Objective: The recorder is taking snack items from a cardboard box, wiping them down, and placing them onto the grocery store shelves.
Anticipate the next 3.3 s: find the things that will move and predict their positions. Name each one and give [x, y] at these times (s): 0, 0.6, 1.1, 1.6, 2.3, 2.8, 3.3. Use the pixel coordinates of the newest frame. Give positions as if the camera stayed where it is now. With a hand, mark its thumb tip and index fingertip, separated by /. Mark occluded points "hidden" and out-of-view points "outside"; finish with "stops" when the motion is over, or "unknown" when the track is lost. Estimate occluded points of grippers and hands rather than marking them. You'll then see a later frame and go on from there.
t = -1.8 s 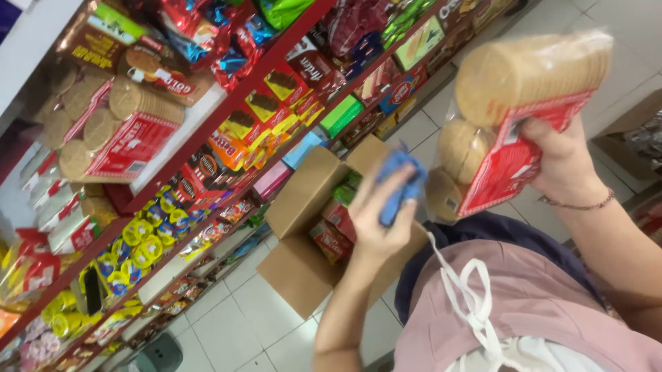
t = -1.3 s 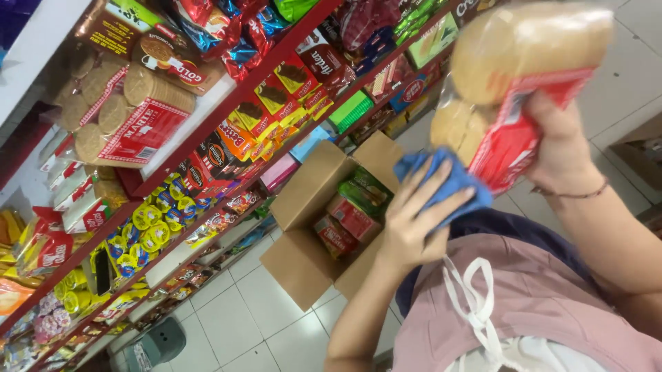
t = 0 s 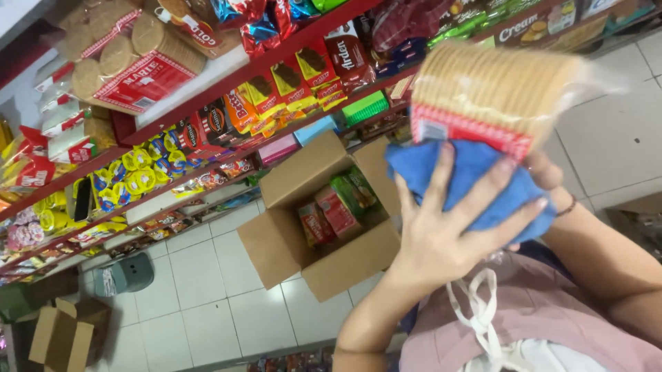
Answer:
Marie biscuit pack with red label: [486, 124] [499, 150] [470, 168] [424, 181] [341, 216] [370, 258] [363, 211]
blue cloth: [471, 186] [454, 243] [421, 274] [365, 198] [286, 210] [315, 229] [365, 242]
left hand: [514, 236]/[534, 202] [386, 188]/[420, 169] [404, 204]/[422, 196] [394, 230]/[354, 205] [316, 233]/[263, 208] [323, 256]/[303, 236] [383, 279]/[380, 259]
right hand: [515, 197]/[473, 119] [546, 125]/[486, 88] [508, 155]/[447, 112] [437, 201]/[412, 174] [399, 238]/[393, 169] [379, 276]/[347, 175] [389, 245]/[359, 162]

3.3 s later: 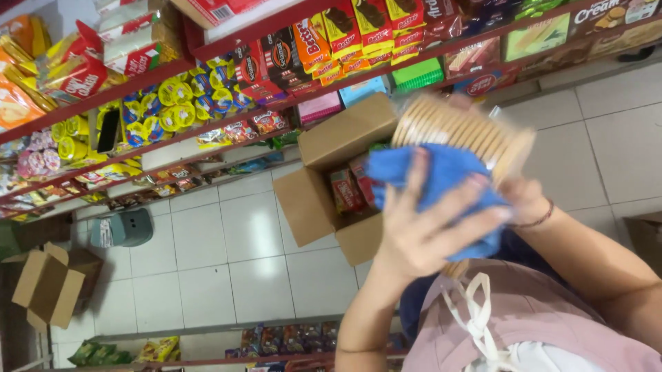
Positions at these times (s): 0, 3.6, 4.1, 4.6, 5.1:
Marie biscuit pack with red label: [460, 155] hidden [600, 22] outside outside
blue cloth: [440, 196] [398, 26] stops
maroon checked cloth: hidden hidden outside [592, 13] outside
left hand: [484, 228]/[494, 202] [534, 24]/[530, 3] outside [618, 51]/[574, 9] outside

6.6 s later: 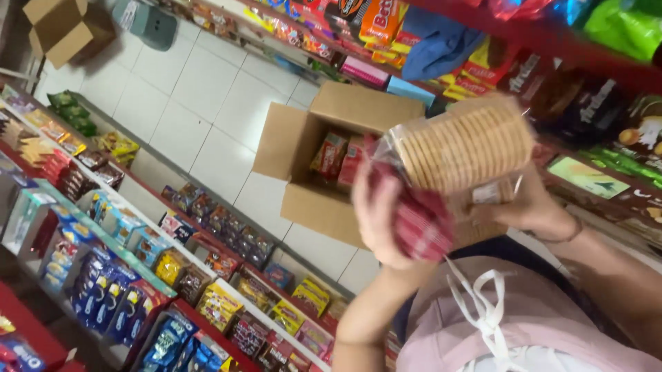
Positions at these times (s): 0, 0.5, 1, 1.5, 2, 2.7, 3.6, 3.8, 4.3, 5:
Marie biscuit pack with red label: [465, 165] [458, 158] [459, 242] [636, 232] outside outside outside outside outside [659, 240]
maroon checked cloth: [414, 215] [413, 225] [490, 184] [519, 287] [642, 130] hidden hidden hidden hidden hidden
black barcode scanner: outside outside outside outside outside hidden outside [631, 192] [619, 169] [548, 163]
left hand: [440, 198]/[390, 175] [432, 237]/[405, 197] [494, 228]/[490, 162] [522, 283]/[543, 291] [640, 125]/outside outside outside outside outside [569, 219]/[594, 138]
right hand: [476, 212]/[487, 132] [508, 189]/[492, 135] [460, 239]/[458, 192] [580, 258]/[562, 231] unknown

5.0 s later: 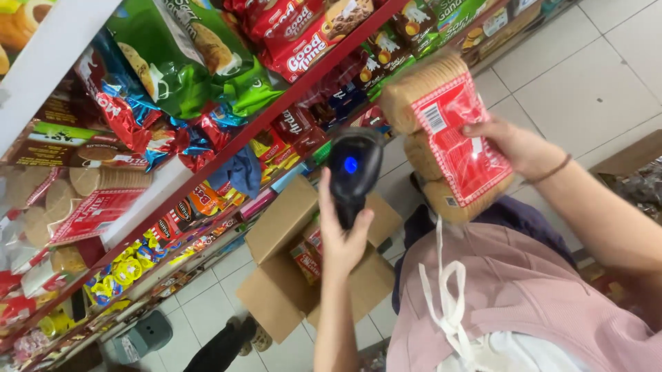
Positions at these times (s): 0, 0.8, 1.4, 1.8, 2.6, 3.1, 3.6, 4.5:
Marie biscuit pack with red label: [450, 136] [473, 142] [490, 103] [456, 114] [175, 214] [102, 213] [114, 208] [86, 207]
black barcode scanner: [352, 174] [356, 139] outside outside stops
left hand: [372, 208]/[322, 170] [371, 182]/[336, 132] outside [434, 117]/[412, 38] [172, 258]/[81, 234] [114, 234]/[46, 235] [123, 228]/[65, 224] [87, 243]/[68, 236]
right hand: [469, 130]/[444, 127] [474, 148]/[464, 99] [502, 99]/[499, 76] [475, 123]/[438, 55] [242, 216]/[191, 150] [167, 200]/[113, 168] [166, 194]/[113, 168] [104, 219]/[78, 159]

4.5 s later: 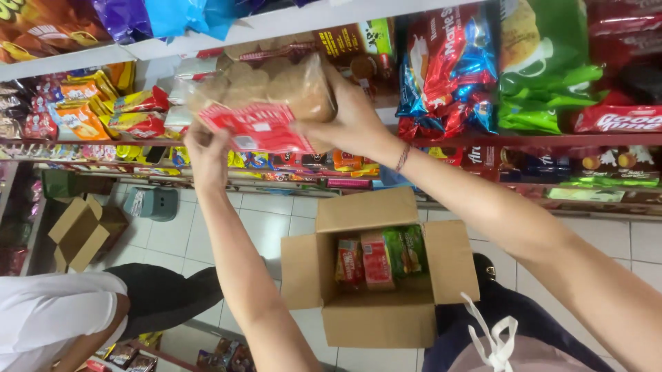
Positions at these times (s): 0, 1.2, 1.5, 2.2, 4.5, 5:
Marie biscuit pack with red label: [264, 105] [224, 80] [228, 75] [240, 60] hidden [254, 33]
left hand: [228, 132]/[217, 115] [220, 101]/[161, 65] [235, 108]/[194, 78] [239, 75]/[173, 51] unknown
right hand: [292, 132]/[306, 65] [265, 87]/[272, 32] [270, 83]/[285, 19] [277, 50]/[292, 18] unknown

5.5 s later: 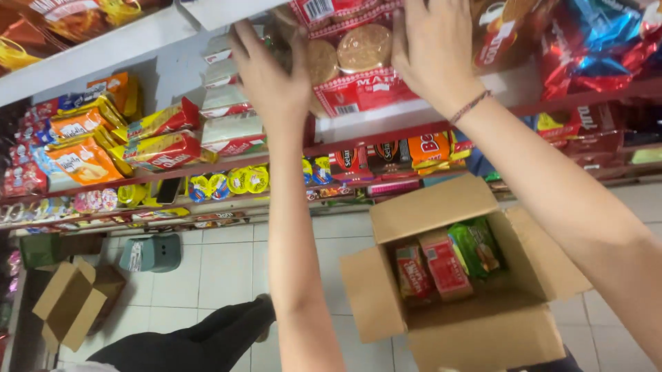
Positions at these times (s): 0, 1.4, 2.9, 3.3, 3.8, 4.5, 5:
Marie biscuit pack with red label: [341, 10] hidden outside outside hidden hidden hidden
Marie biscuit pack with red label: [446, 267] [425, 258] [483, 264] [358, 80] [347, 41] [343, 32] [338, 38]
left hand: [306, 36]/[256, 20] [428, 265]/[424, 263] [433, 296]/[450, 236] [318, 119]/[254, 99] [309, 85]/[234, 60] [311, 38]/[245, 17] [323, 32]/[258, 12]

